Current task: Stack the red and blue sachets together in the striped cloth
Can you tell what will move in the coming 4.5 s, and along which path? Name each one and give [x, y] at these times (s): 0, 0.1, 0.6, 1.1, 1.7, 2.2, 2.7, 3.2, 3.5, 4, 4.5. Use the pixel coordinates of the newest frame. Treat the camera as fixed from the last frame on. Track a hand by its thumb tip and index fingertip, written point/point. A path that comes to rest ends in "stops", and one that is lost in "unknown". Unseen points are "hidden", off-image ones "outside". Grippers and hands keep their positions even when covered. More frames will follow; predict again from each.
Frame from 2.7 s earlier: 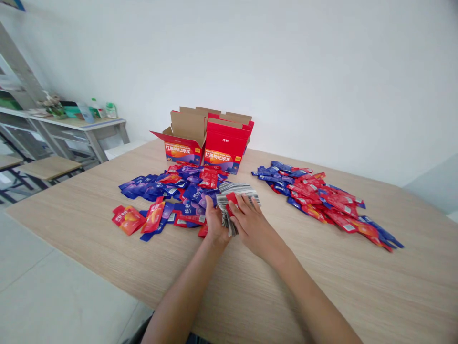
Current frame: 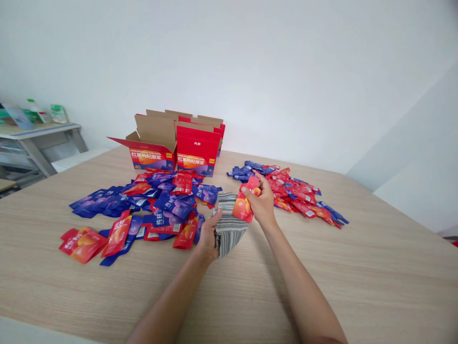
striped cloth: [229, 224] [229, 224] [229, 227] [217, 216] [215, 207] [215, 211] [223, 230] [211, 206] [221, 227] [233, 232] [229, 225]
red sachet: [246, 201] [245, 200] [238, 202] [207, 203] [215, 226] [222, 229] [226, 221] [215, 227] [227, 206] [240, 200] [242, 197]
left hand: [224, 209]/[234, 206] [224, 209]/[234, 205] [234, 213]/[241, 205] [190, 206]/[220, 197] [184, 203]/[213, 196] [193, 202]/[211, 200] [205, 202]/[226, 198] [191, 202]/[215, 196] [201, 202]/[226, 198] [211, 206]/[240, 206] [209, 205]/[236, 201]
right hand: [242, 186]/[253, 173] [242, 186]/[252, 175] [243, 188]/[234, 175] [212, 207]/[204, 206] [218, 229]/[204, 219] [216, 212]/[209, 215] [227, 202]/[219, 196] [207, 212]/[205, 199] [221, 199]/[218, 192] [237, 189]/[246, 174] [234, 189]/[241, 188]

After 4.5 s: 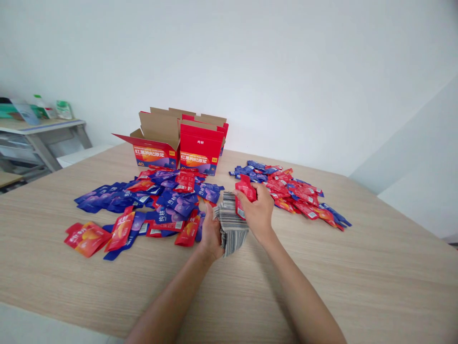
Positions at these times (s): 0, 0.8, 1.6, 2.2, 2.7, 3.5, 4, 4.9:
striped cloth: [231, 224] [219, 206] [201, 204] [215, 213] [229, 218] [211, 212] [224, 222] [221, 202]
red sachet: [245, 196] [208, 221] [180, 194] [169, 210] stops
red sachet: hidden hidden [281, 198] [273, 205] [267, 210] [225, 210] [236, 198] [206, 207]
left hand: [212, 203]/[238, 200] [192, 204]/[218, 203] [188, 194]/[198, 192] [198, 197]/[215, 194] [222, 205]/[230, 202] [193, 197]/[217, 192] [202, 199]/[229, 195] [188, 201]/[211, 193]
right hand: [237, 188]/[244, 187] [209, 211]/[210, 222] [279, 201]/[283, 194] [266, 213]/[272, 208] [263, 206]/[266, 204] [220, 207]/[216, 194] [232, 196]/[231, 182] [202, 232]/[201, 199]

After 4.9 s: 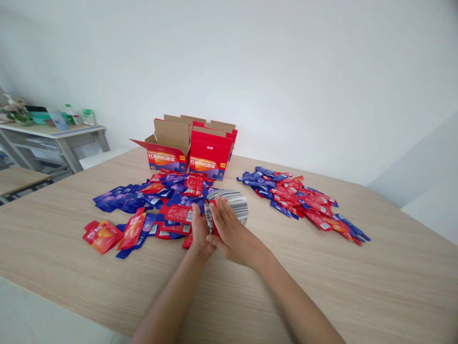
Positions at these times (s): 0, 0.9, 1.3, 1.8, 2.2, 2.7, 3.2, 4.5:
striped cloth: [229, 207] [215, 216] [221, 221] [227, 230] [224, 227] [225, 226] [218, 218] hidden
red sachet: [214, 211] [223, 207] [231, 202] [231, 204] [228, 207] [233, 211] [233, 218] [200, 222]
left hand: [196, 205]/[220, 198] [192, 202]/[217, 196] [200, 200]/[227, 197] [207, 203]/[233, 198] [202, 204]/[229, 199] [202, 203]/[231, 199] [194, 203]/[224, 198] unknown
right hand: [209, 237]/[210, 203] [226, 211]/[218, 197] [240, 203]/[232, 195] [234, 204]/[231, 196] [232, 209]/[225, 200] [234, 211]/[227, 202] [234, 218]/[225, 213] [207, 231]/[194, 219]

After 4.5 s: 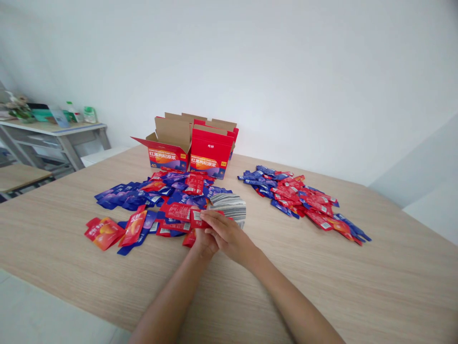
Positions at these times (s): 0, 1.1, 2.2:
striped cloth: hidden [218, 224] [197, 204]
red sachet: [200, 220] [222, 206] [181, 201]
right hand: [207, 229]/[195, 217] [230, 205]/[217, 208] [287, 214]/[292, 208]

